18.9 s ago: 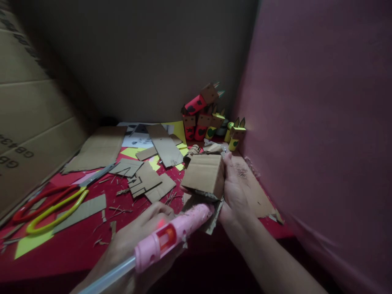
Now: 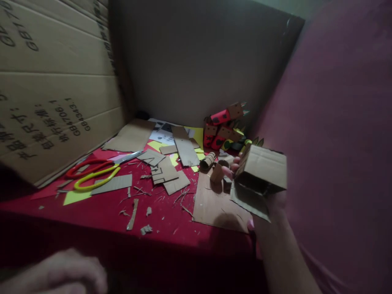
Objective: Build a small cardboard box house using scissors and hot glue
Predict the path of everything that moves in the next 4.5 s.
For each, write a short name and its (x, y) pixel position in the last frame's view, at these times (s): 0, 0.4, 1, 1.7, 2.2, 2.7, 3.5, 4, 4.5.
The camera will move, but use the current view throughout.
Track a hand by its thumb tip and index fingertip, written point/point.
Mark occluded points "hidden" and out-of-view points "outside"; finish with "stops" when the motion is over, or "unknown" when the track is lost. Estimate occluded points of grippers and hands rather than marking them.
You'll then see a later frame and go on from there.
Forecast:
small cardboard box: hidden (200, 172) (194, 178) (190, 185) (188, 185) (188, 186) (186, 186) (183, 183) (179, 182)

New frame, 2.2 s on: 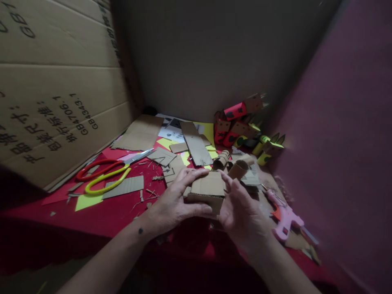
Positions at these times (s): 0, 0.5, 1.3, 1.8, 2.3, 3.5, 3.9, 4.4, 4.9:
small cardboard box: (207, 191) (207, 192) (205, 192) (202, 190) (198, 189) (203, 200) (203, 200) stops
left hand: (210, 206)/(211, 172) (213, 202)/(212, 172) (211, 199)/(209, 176) (204, 194)/(201, 180) (202, 201)/(212, 196) (202, 200)/(202, 209) (201, 203)/(203, 210) (199, 200)/(200, 209) (195, 200)/(196, 207)
right hand: (227, 178)/(217, 169) (219, 183)/(216, 168) (220, 186)/(220, 167) (217, 185)/(218, 165) (213, 185)/(212, 169) (211, 210)/(214, 187) (214, 203)/(213, 195) (211, 204)/(211, 195) (208, 208)/(207, 194)

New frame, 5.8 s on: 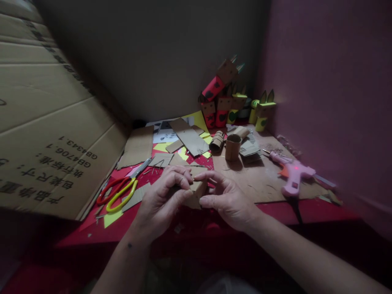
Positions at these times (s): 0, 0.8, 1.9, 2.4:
left hand: (188, 189)/(189, 194) (194, 192)/(194, 199) (192, 190)/(193, 193) (191, 191)/(196, 188)
right hand: (199, 206)/(198, 179) (200, 190)/(203, 182) (201, 190)/(197, 178) (195, 199)/(193, 177)

